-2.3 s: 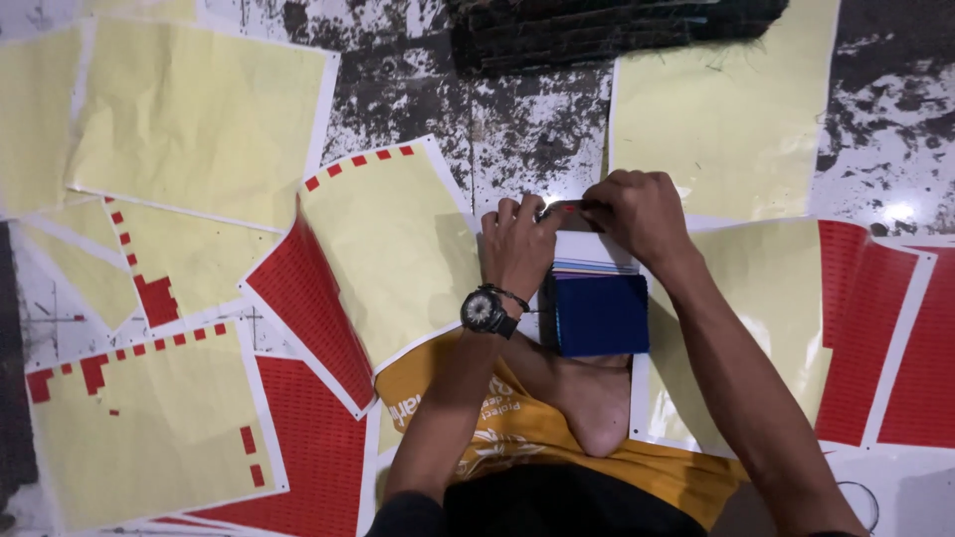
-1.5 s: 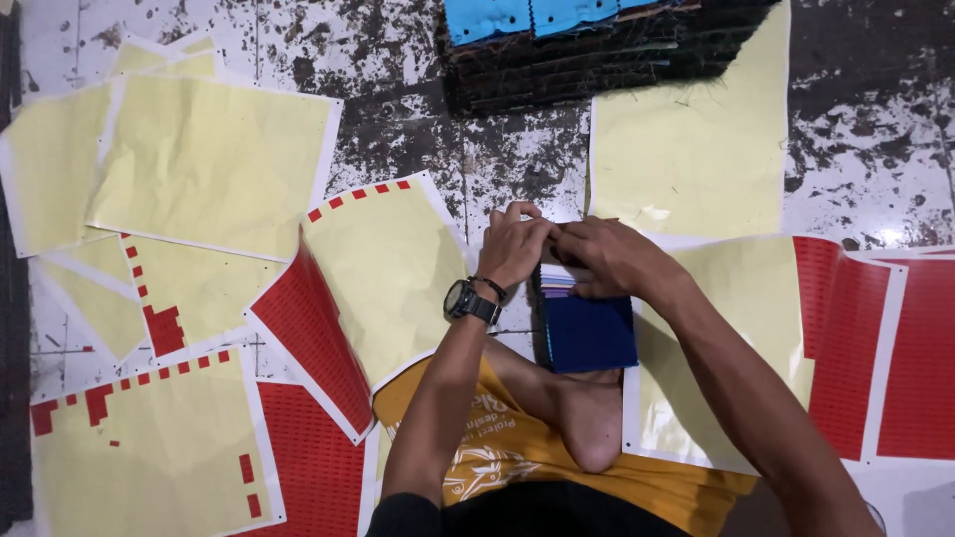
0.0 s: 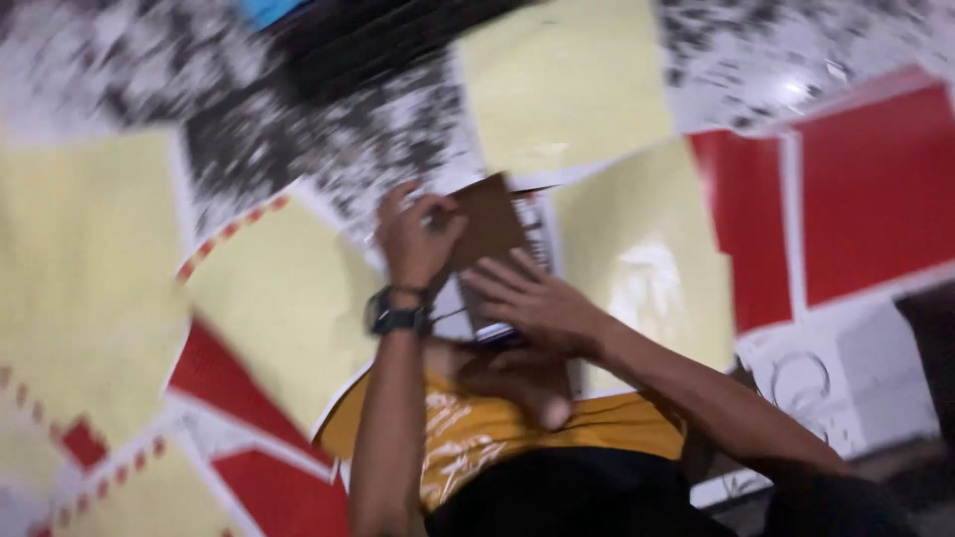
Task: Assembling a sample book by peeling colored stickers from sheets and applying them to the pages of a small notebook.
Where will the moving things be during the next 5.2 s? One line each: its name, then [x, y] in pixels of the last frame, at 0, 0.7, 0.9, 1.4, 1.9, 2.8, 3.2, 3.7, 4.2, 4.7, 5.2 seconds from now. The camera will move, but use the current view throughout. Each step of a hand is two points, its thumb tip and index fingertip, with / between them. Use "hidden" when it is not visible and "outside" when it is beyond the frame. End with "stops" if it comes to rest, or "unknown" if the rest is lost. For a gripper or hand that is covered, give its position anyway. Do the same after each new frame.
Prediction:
small red sticker: hidden hidden hidden hidden [702, 246] [705, 213] [698, 214] [715, 196] [704, 201] [711, 192] [685, 188]
small red sticker: hidden hidden hidden hidden hidden [726, 250] [710, 241] [709, 236] [708, 231] [703, 220] [699, 209]
left hand: [459, 223]/[449, 210] [705, 262]/[712, 239] [698, 264]/[697, 240] [712, 262]/[712, 242] [705, 255]/[703, 247] [715, 258]/[702, 212] [708, 252]/[697, 216] [729, 243]/[713, 192] [714, 240]/[694, 196] [729, 241]/[706, 191] [705, 219]/[679, 188]
right hand: [494, 368]/[485, 310] [692, 265]/[716, 257] [697, 261]/[713, 257] [700, 261]/[717, 256] [704, 253]/[721, 249] [730, 271]/[728, 253] [699, 248]/[718, 242] [693, 266]/[707, 244] [695, 238]/[712, 236] [704, 264]/[709, 249] [708, 234]/[717, 238]

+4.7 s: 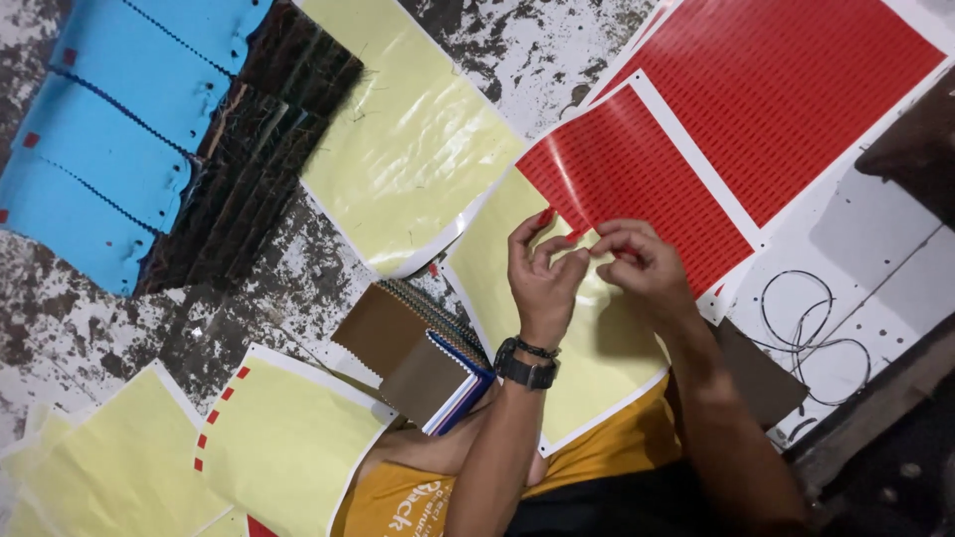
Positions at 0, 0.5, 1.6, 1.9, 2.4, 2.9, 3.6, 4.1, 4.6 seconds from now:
fabric swatch sample book: [413, 355] [413, 355] [413, 355] [413, 355] [413, 355] [413, 355] [413, 355] [417, 361] [449, 341]
small red sticker: [546, 216] [526, 223] [522, 228] [526, 230] [514, 223] [518, 227] [396, 291] hidden hidden
small red sticker: hidden [571, 249] [564, 260] [565, 261] [558, 252] [560, 256] [413, 313] [349, 372] [358, 353]
small red sticker: hidden hidden hidden hidden [499, 226] [505, 231] [381, 283] [317, 370] hidden
small red sticker: hidden hidden [543, 296] [546, 297] [532, 283] [538, 286] [421, 348] hidden hidden
small red sticker: hidden hidden hidden hidden hidden [549, 298] [433, 361] hidden hidden
left hand: [587, 252]/[545, 216] [557, 242]/[524, 223] [516, 248]/[521, 227] [518, 249]/[524, 226] [504, 247]/[501, 221] [502, 248]/[508, 227] [371, 312]/[396, 285] [297, 391]/[345, 367] [347, 379]/[343, 363]
right hand: [597, 271]/[597, 252] [585, 241]/[592, 242] [583, 239]/[595, 226] [583, 240]/[587, 228] [553, 290]/[576, 257] [583, 225]/[592, 221] [460, 320]/[463, 290] [375, 362]/[374, 356] [378, 337]/[378, 333]

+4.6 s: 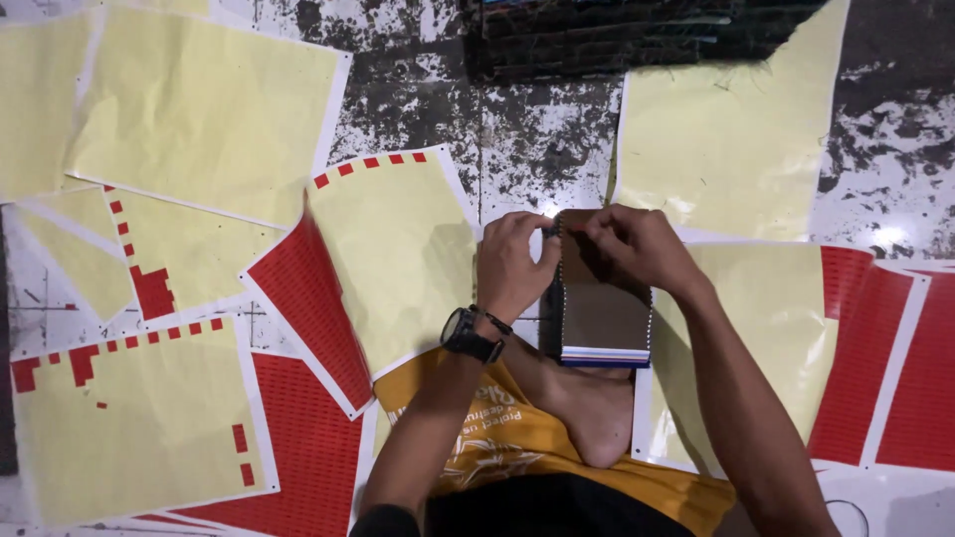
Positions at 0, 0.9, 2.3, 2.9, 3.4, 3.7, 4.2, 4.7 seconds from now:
small red sticker: [596, 235] [585, 220] hidden hidden hidden hidden hidden hidden
left hand: [553, 242]/[552, 225] [563, 239]/[574, 220] [553, 242]/[571, 224] [563, 235]/[577, 217] [553, 232]/[565, 206] [548, 225]/[565, 206] [561, 232]/[575, 221] [543, 231]/[564, 202]
right hand: [597, 236]/[595, 232] [600, 228]/[603, 204] [601, 232]/[592, 230] [607, 226]/[611, 222] [603, 241]/[596, 237] [608, 230]/[599, 231] [595, 228]/[595, 225] [605, 220]/[612, 225]

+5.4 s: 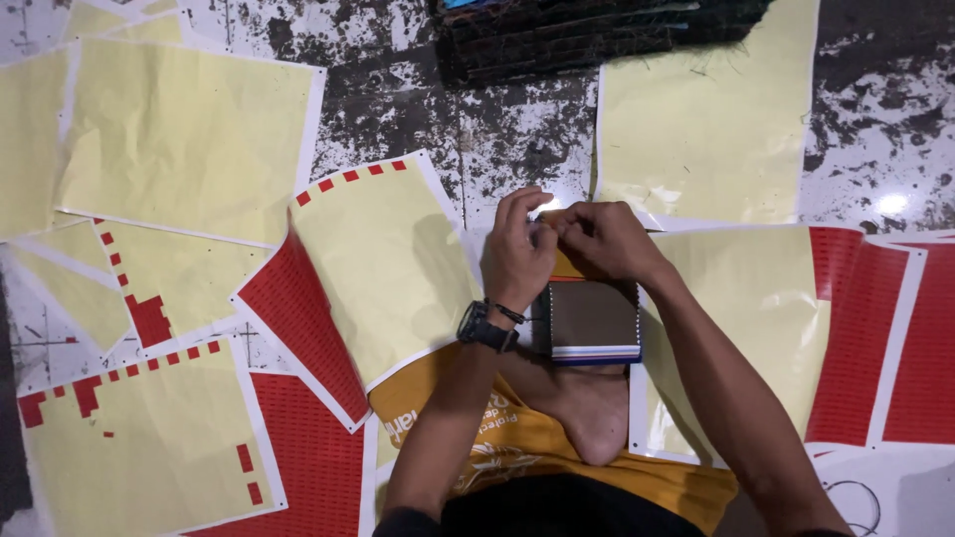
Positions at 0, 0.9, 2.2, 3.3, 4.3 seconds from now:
small red sticker: hidden hidden hidden [546, 252] [557, 221]
left hand: [541, 232]/[549, 200] [538, 240]/[553, 227] [530, 226]/[540, 219] [548, 194]/[564, 186] [538, 232]/[554, 222]
right hand: [568, 238]/[563, 236] [580, 228]/[575, 213] [571, 223]/[569, 228] [575, 259]/[567, 254] [571, 232]/[570, 228]

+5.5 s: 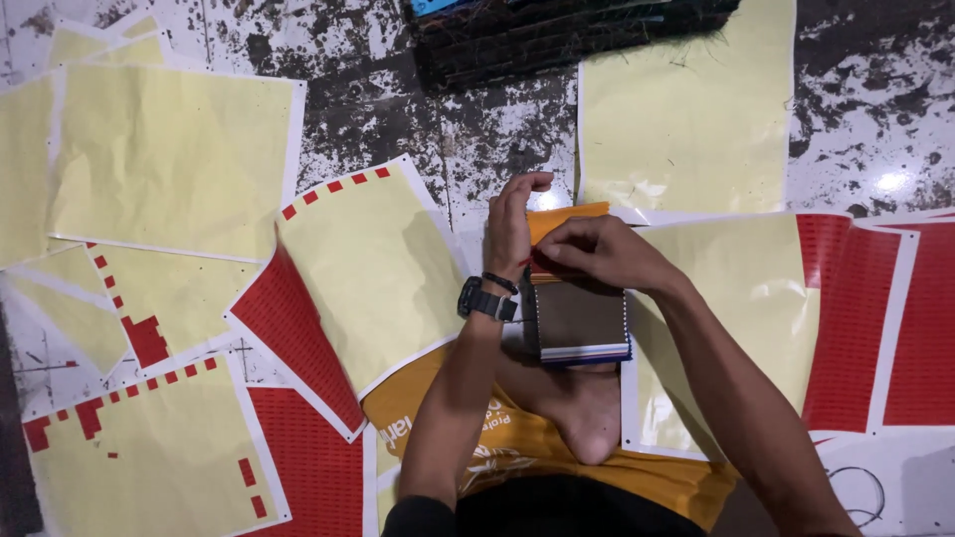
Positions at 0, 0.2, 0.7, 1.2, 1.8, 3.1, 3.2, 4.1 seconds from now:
small red sticker: [533, 257] [532, 257] [556, 219] [540, 216] [540, 213] hidden hidden hidden
left hand: [526, 186]/[554, 175] [520, 182]/[556, 176] [494, 197]/[495, 188] [516, 231]/[532, 219] [505, 233]/[524, 208] [514, 240]/[520, 203] [513, 239]/[519, 205] [519, 225]/[521, 204]
right hand: [552, 257]/[546, 256] [547, 266]/[546, 264] [572, 228]/[565, 228] [557, 222]/[557, 225] [567, 214]/[572, 211] [565, 230]/[561, 203] [565, 217]/[566, 203] [563, 216]/[562, 212]

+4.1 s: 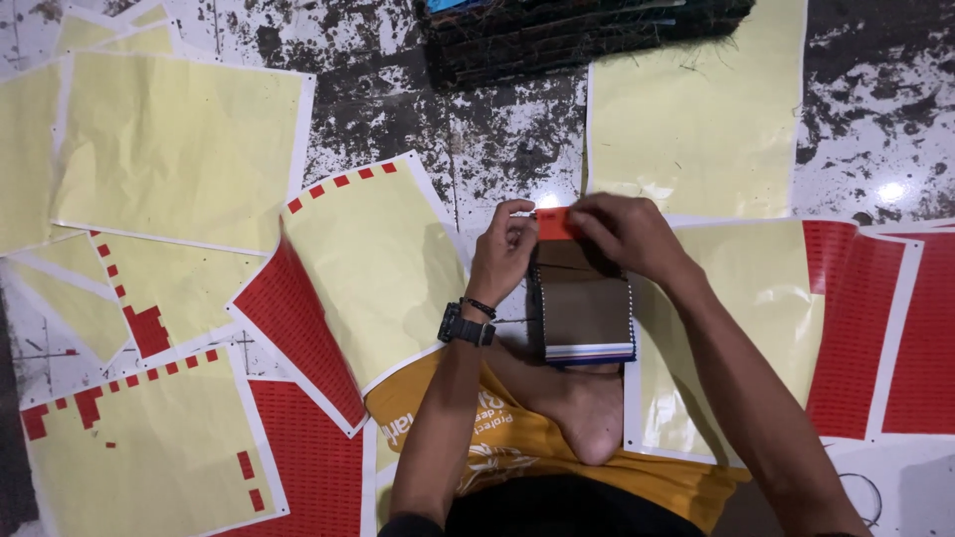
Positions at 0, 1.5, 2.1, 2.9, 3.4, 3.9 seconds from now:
right hand: [577, 221]/[575, 217] [584, 219]/[585, 212] [588, 218]/[589, 207] [586, 217]/[589, 215] [590, 243]/[600, 245] [581, 281]/[546, 201]

